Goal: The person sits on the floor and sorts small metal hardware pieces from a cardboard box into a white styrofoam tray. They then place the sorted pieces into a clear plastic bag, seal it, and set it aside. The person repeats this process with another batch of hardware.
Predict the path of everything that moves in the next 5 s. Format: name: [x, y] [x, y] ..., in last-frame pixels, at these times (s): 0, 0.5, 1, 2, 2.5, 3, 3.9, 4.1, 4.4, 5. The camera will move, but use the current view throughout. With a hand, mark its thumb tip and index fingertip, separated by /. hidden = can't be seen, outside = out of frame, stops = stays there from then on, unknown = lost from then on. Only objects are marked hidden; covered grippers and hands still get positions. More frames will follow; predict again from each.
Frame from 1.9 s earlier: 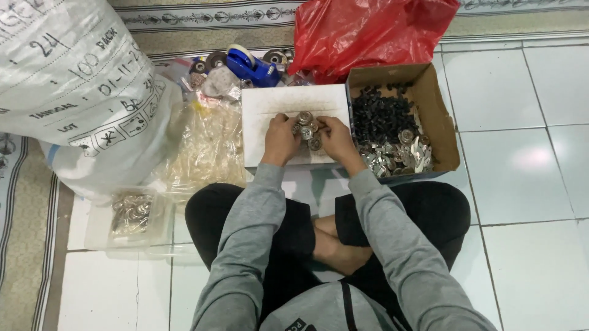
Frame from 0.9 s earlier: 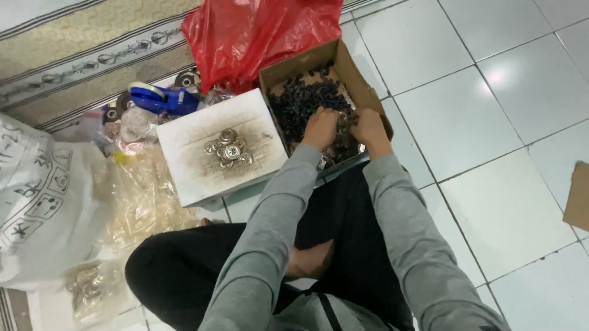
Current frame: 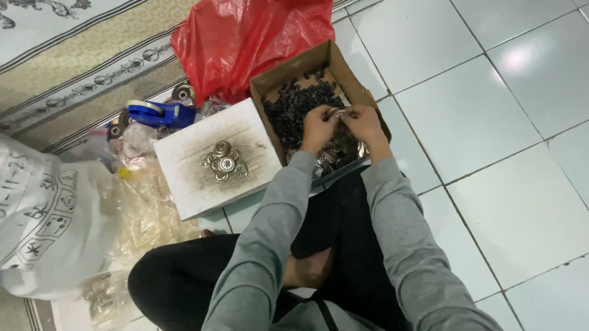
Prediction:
clear plastic bag: hidden hidden hidden hidden [145, 173] [203, 176] [219, 216] [218, 224] [217, 219] [211, 201]
bunch of round metal pieces: [225, 162] [225, 162] [228, 154] [205, 164] stops
small shiny metal piece: [340, 112] [274, 125] [221, 143] hidden hidden hidden hidden hidden hidden hidden
left hand: [337, 112]/[337, 111] [271, 124]/[272, 123] [212, 151]/[214, 142] [126, 202]/[123, 204] [133, 188]/[132, 171] [177, 184]/[171, 170] [207, 211]/[213, 211] [205, 214]/[206, 210] [214, 230]/[198, 221] [214, 229]/[206, 225]
right hand: [345, 116]/[344, 111] [278, 123]/[280, 127] [226, 141]/[228, 135] [219, 152]/[221, 138] [222, 134]/[220, 128] [225, 164]/[216, 158] [225, 207]/[219, 199] [220, 221]/[212, 214] [230, 224]/[220, 202] [239, 208]/[232, 205]

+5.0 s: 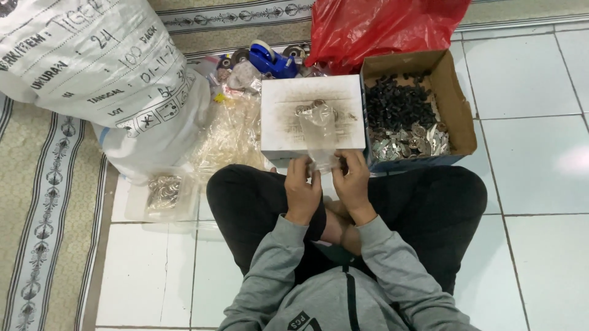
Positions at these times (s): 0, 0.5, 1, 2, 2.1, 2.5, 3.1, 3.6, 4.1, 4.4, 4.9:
clear plastic bag: [320, 143] [317, 165] [327, 149] [324, 152] [322, 155] [322, 162] [322, 145] [321, 129] [301, 112] [302, 112] [303, 107]
bunch of round metal pieces: [317, 116] [317, 116] [317, 116] [317, 116] [317, 116] [317, 116] [317, 116] [317, 116] [315, 117] [310, 127] [313, 114]
left hand: [312, 168]/[311, 161] [307, 159]/[307, 157] [317, 158]/[316, 157] [313, 165]/[315, 160] [307, 166]/[307, 158] [315, 159]/[316, 157] [313, 162]/[310, 153] [310, 143]/[313, 132] [288, 114]/[289, 103] [293, 111]/[294, 109] [293, 107]/[293, 106]
right hand: [338, 161]/[336, 155] [327, 161]/[323, 163] [324, 158]/[328, 154] [340, 166]/[339, 146] [333, 168]/[333, 155] [333, 158]/[334, 151] [340, 153]/[346, 131] [336, 140]/[336, 131] [313, 134]/[322, 104] [319, 126]/[316, 118] [333, 91]/[331, 82]

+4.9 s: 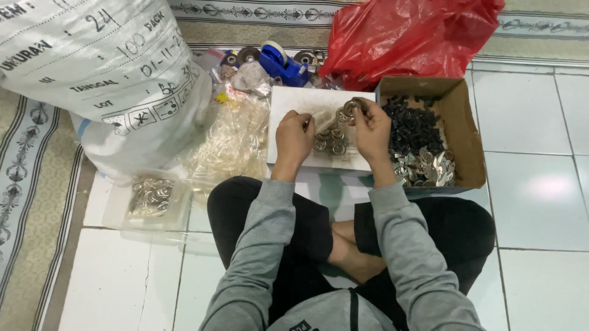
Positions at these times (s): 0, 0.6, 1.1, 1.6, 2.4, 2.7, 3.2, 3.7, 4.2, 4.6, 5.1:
bunch of round metal pieces: [335, 131] [325, 138] stops
left hand: [311, 120]/[310, 118] [309, 118]/[310, 116] [302, 110]/[304, 109] [304, 117]/[304, 116] [308, 117]/[309, 117] [303, 115]/[306, 115] [299, 108]/[303, 108] [301, 111]/[303, 112] [300, 113]/[304, 114] [300, 113]/[304, 113] [293, 117]/[293, 116]
right hand: [357, 109]/[355, 100] [334, 119]/[316, 107] [342, 137]/[348, 118] [327, 131]/[324, 123] [324, 101]/[317, 96] [320, 115]/[312, 113] [350, 130]/[351, 116] [347, 143]/[346, 143] [311, 114]/[309, 105] [343, 120]/[341, 116] [340, 148]/[345, 140]

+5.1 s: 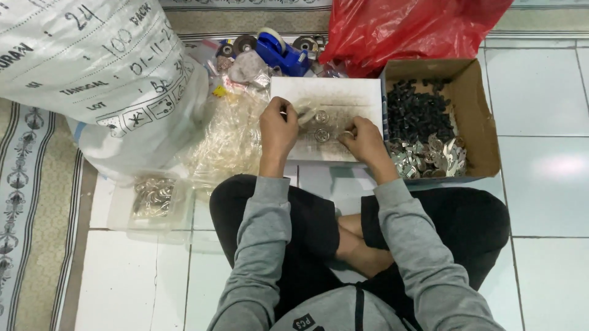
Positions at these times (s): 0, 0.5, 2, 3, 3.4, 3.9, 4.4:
bunch of round metal pieces: [324, 131] [319, 134] [309, 124] [312, 123] [313, 123] [316, 119] [319, 114]
left hand: [290, 108]/[290, 107] [296, 110]/[297, 110] [286, 106]/[288, 105] [295, 106]/[297, 104] [281, 105]/[284, 105] [293, 108]/[296, 107] [299, 109]/[303, 108]
right hand: [341, 138]/[346, 129] [316, 108]/[312, 104] [311, 121]/[314, 114] [308, 114]/[300, 111] [323, 109]/[323, 103] [317, 125]/[320, 107] [325, 113]/[325, 106]

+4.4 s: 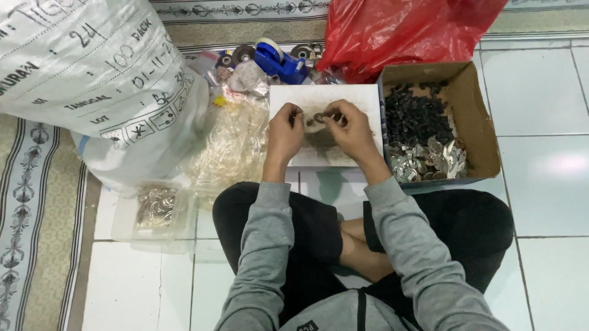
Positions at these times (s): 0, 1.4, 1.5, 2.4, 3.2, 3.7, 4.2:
clear plastic bag: [314, 125] [333, 101] [337, 98] [335, 135] [337, 133] [335, 123] [333, 127]
bunch of round metal pieces: [319, 120] [333, 137] [338, 136] [338, 129] [337, 124] [336, 114] [333, 121]
left hand: [299, 116]/[303, 114] [326, 100]/[323, 90] [332, 106]/[329, 91] [333, 113]/[330, 108] [336, 138]/[343, 128] [327, 146]/[330, 137] [326, 146]/[326, 147]
right hand: [325, 119]/[324, 112] [343, 88]/[349, 84] [346, 89]/[349, 88] [346, 150]/[351, 149] [342, 149]/[347, 143] [348, 144]/[351, 141] [340, 145]/[344, 141]

